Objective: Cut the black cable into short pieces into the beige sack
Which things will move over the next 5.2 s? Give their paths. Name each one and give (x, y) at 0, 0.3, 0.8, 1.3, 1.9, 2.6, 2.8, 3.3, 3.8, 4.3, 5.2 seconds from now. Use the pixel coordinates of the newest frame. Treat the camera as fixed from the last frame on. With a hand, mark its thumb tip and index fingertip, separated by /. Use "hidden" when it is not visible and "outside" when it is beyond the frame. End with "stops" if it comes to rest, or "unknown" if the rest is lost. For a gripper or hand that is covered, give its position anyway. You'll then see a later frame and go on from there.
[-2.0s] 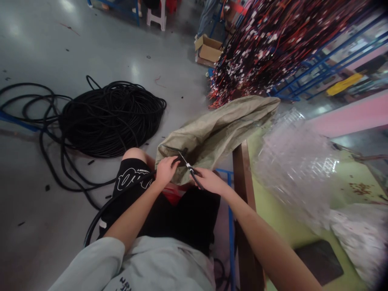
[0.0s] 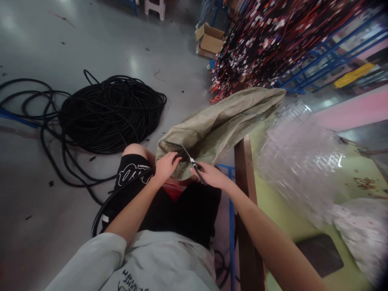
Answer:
left hand: (180, 158)/(179, 154) (182, 160)/(180, 156) (181, 159)/(180, 155) (178, 157)/(177, 153) (182, 162)/(179, 160) (184, 162)/(179, 163) (185, 163)/(181, 164) (178, 161)/(178, 156) (180, 159)/(178, 155) (184, 161)/(183, 156) (182, 158)/(183, 164)

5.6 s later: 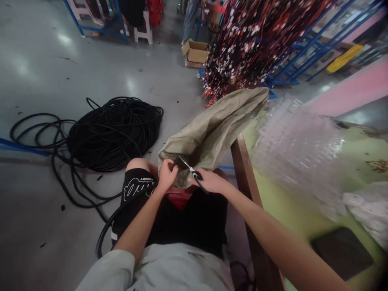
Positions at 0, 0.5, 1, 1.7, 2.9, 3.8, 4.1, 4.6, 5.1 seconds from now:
black-handled scissors: (193, 171) (193, 173) (193, 171) (190, 169) (193, 172) (196, 169) (197, 167) (198, 166) (199, 165)
long black cable: (173, 165) (180, 167) (180, 167) (179, 167) (180, 167) (179, 167) (181, 167) (177, 165) (174, 164)
left hand: (176, 166)/(175, 163) (181, 168)/(180, 169) (184, 169)/(183, 166) (178, 165)/(182, 173) (183, 169)/(181, 164) (182, 169)/(182, 163) (183, 169)/(179, 170) (179, 167)/(178, 163) (177, 165)/(175, 162)

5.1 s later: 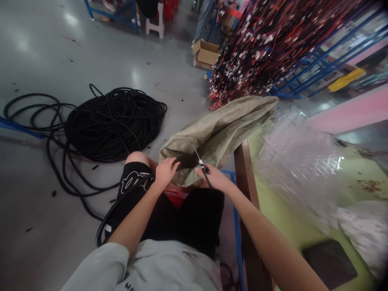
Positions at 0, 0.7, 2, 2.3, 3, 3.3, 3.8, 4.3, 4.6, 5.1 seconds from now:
black-handled scissors: (202, 165) (196, 168) (193, 172) (195, 169) (193, 168) (192, 168) (192, 167) (196, 166) (195, 167) (194, 172)
left hand: (179, 163)/(177, 159) (184, 167)/(185, 163) (177, 163)/(175, 172) (177, 162)/(181, 170) (180, 164)/(182, 164) (180, 164)/(180, 161) (181, 165)/(181, 162) (184, 167)/(184, 169) (179, 164)/(178, 162) (185, 169)/(183, 167)
right hand: (195, 173)/(201, 174) (193, 178)/(199, 178) (190, 181)/(194, 182) (191, 179)/(193, 176) unknown

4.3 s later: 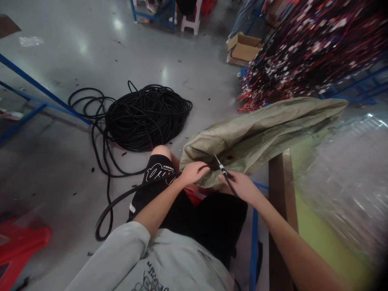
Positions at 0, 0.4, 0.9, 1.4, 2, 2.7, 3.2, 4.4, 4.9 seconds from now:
long black cable: (205, 167) (199, 162) (202, 166) (204, 166) (204, 167) (199, 162) (202, 166) (202, 162) (200, 162)
left hand: (209, 167)/(208, 170) (203, 163)/(202, 161) (209, 169)/(207, 167) (208, 170)/(206, 167) (207, 167)/(205, 169) (202, 164)/(202, 160) (207, 167)/(204, 169) (207, 165)/(205, 162) (206, 164)/(205, 161)
right hand: (219, 176)/(220, 179) (218, 177)/(220, 176) (217, 182)/(220, 184) (214, 182)/(218, 183) (216, 181)/(218, 183) (215, 181)/(219, 180) (216, 182)/(222, 184) (216, 180)/(219, 178) (220, 176)/(219, 171)

